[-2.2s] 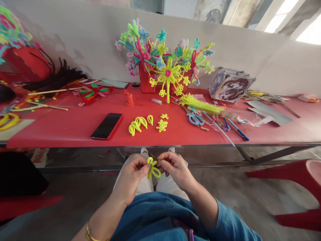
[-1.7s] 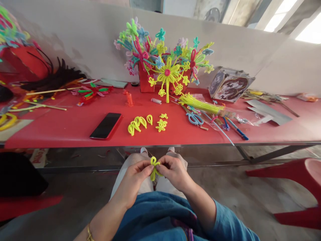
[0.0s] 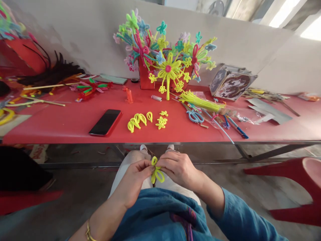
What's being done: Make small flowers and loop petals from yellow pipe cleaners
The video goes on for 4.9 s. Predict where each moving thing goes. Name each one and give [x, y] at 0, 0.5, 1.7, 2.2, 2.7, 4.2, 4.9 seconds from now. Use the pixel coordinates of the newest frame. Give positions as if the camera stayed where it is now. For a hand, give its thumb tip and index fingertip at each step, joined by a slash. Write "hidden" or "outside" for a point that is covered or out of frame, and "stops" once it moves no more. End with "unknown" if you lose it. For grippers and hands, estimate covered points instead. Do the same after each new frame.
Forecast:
left hand: [157, 165]/[156, 168] [154, 168]/[156, 168] [156, 166]/[156, 169] [155, 167]/[155, 168] [155, 165]/[157, 163] [156, 166]/[156, 169] [152, 160]/[155, 163]
right hand: [162, 168]/[155, 169] [155, 165]/[159, 169] [159, 167]/[160, 168] [159, 167]/[159, 167] [158, 165]/[159, 166] [155, 161]/[156, 164] [162, 164]/[162, 169]

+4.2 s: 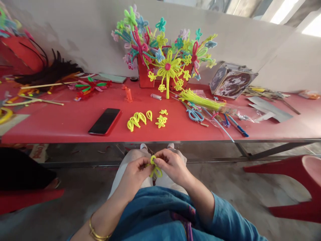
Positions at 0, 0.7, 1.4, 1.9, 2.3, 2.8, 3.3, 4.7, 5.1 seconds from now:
left hand: [155, 165]/[155, 168] [151, 159]/[155, 162] [156, 163]/[156, 167] [148, 166]/[157, 157] [153, 164]/[155, 165] [157, 167]/[159, 167] [158, 168]/[158, 172] [157, 164]/[160, 164] [157, 166]/[160, 169]
right hand: [155, 160]/[155, 163] [161, 163]/[162, 168] [159, 164]/[160, 170] [161, 163]/[164, 170] [160, 164]/[158, 164] [162, 160]/[159, 167] [161, 163]/[163, 169] [161, 158]/[162, 166] [161, 160]/[161, 167]

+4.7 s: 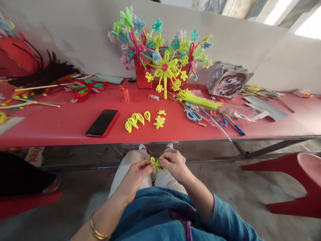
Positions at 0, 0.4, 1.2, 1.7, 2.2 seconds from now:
left hand: [155, 164]/[158, 165] [156, 166]/[158, 170] [155, 166]/[156, 164] [150, 160]/[152, 163] [153, 162]/[155, 162]

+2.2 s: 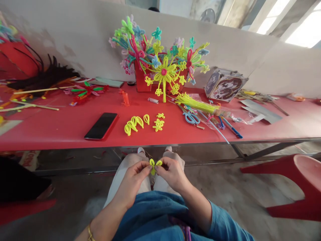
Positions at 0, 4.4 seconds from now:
small yellow pipe cleaner flower: [154, 166] [167, 125]
left hand: [153, 166]/[155, 166] [143, 173]/[143, 178]

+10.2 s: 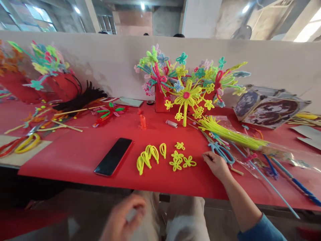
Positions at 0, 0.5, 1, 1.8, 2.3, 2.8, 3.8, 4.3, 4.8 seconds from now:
left hand: [142, 206]/[142, 204] [124, 154]/[118, 142] [126, 151]/[120, 140] [141, 199]/[145, 191] [143, 196]/[149, 191] [144, 211]/[151, 206] [144, 207]/[149, 202] stops
right hand: [204, 155]/[202, 158] [204, 156]/[202, 158] [204, 156]/[203, 159] [203, 156]/[202, 159] [202, 156]/[202, 159] [201, 155]/[200, 156] [131, 154]/[126, 148] [133, 157]/[126, 153] [124, 163]/[116, 160]

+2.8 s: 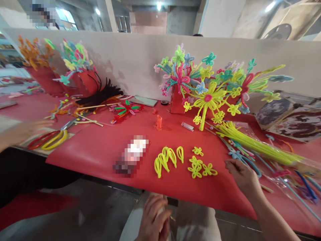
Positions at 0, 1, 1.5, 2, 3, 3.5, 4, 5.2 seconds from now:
long yellow pipe cleaner: hidden hidden hidden hidden hidden hidden [258, 133] [246, 216]
left hand: [163, 215]/[171, 212] [157, 209]/[162, 204] stops
right hand: [226, 163]/[223, 163] [150, 153]/[145, 147] [153, 157]/[145, 152] [143, 162]/[135, 159] [263, 171]/[256, 170] [245, 133]/[241, 132] [251, 118]/[245, 122] [243, 216]/[236, 217]

